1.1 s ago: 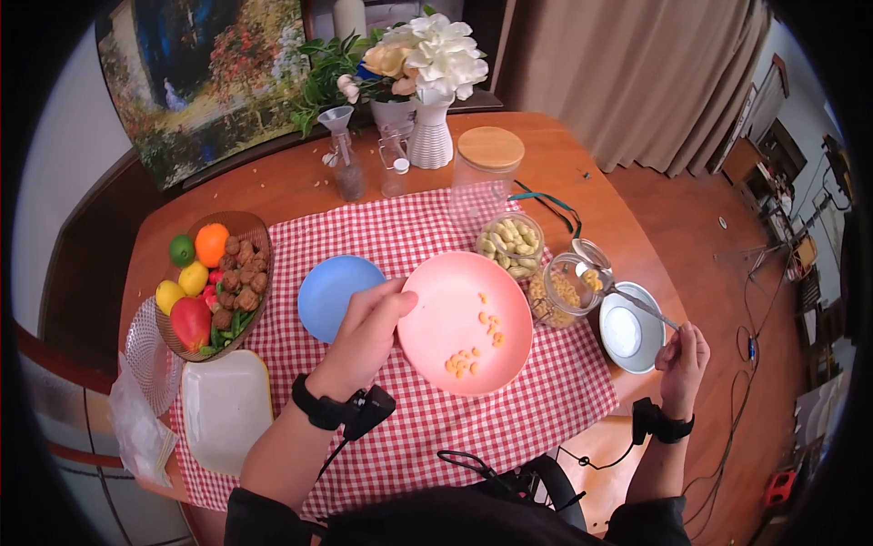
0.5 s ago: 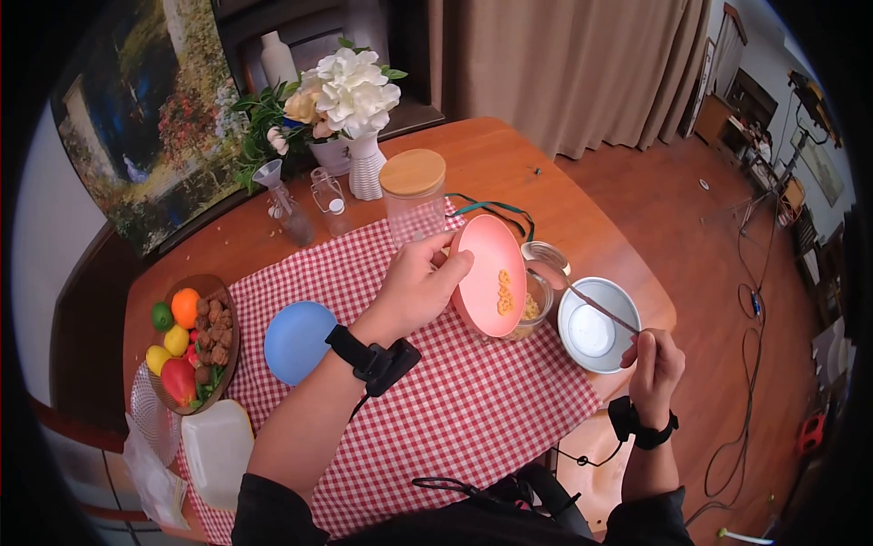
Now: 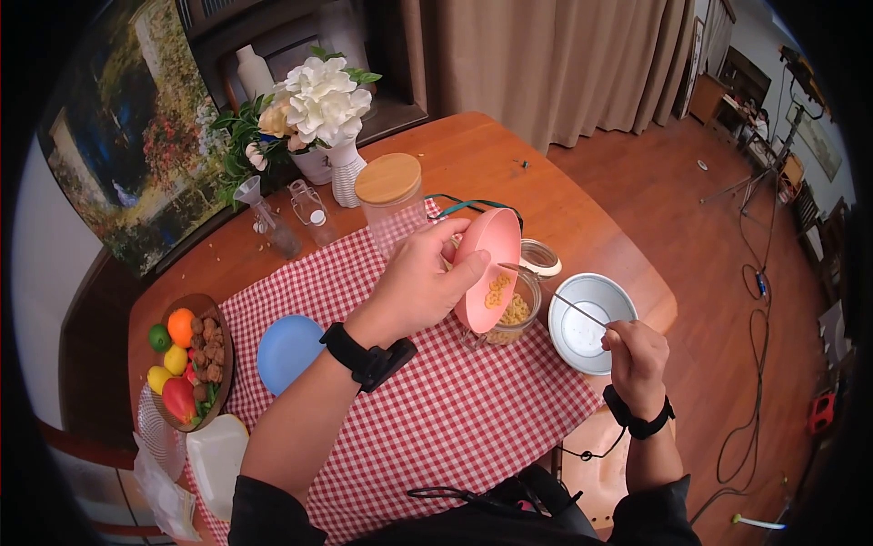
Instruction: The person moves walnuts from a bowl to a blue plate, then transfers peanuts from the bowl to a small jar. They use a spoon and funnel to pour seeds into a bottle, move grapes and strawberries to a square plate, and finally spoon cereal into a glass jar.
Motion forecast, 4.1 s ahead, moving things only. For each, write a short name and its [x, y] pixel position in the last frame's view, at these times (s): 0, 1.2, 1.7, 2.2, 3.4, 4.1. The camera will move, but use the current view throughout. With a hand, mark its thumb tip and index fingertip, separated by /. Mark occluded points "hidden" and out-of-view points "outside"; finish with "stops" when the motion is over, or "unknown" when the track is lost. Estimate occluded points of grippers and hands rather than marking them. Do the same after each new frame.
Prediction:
pink round plate: [490, 269] [495, 257] [490, 254] [404, 380] [408, 391] [408, 391]
metal spoon: [559, 298] [549, 322] [549, 329] [593, 322] [421, 395] [424, 396]
left hand: [485, 257]/[478, 235] [499, 262]/[482, 227] [491, 258]/[472, 220] [343, 379]/[359, 370] [326, 358]/[312, 342] [450, 291]/[414, 238]
right hand: [613, 334]/[612, 333] [606, 359]/[611, 352] [609, 367]/[618, 361] [669, 353]/[650, 366] [486, 390]/[482, 390] [497, 403]/[492, 393]

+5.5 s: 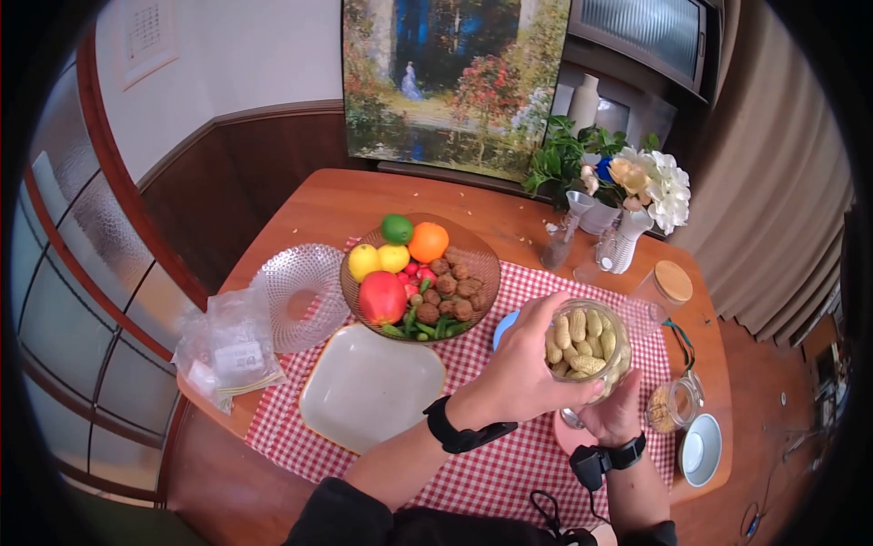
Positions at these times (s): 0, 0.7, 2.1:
small glass peanut jar: [587, 347] [506, 263] [460, 250]
left hand: [597, 387]/[570, 295] [553, 456]/[558, 406] [542, 431]/[538, 398]
right hand: [640, 369]/[584, 329] [512, 259]/[506, 234] [460, 283]/[454, 204]

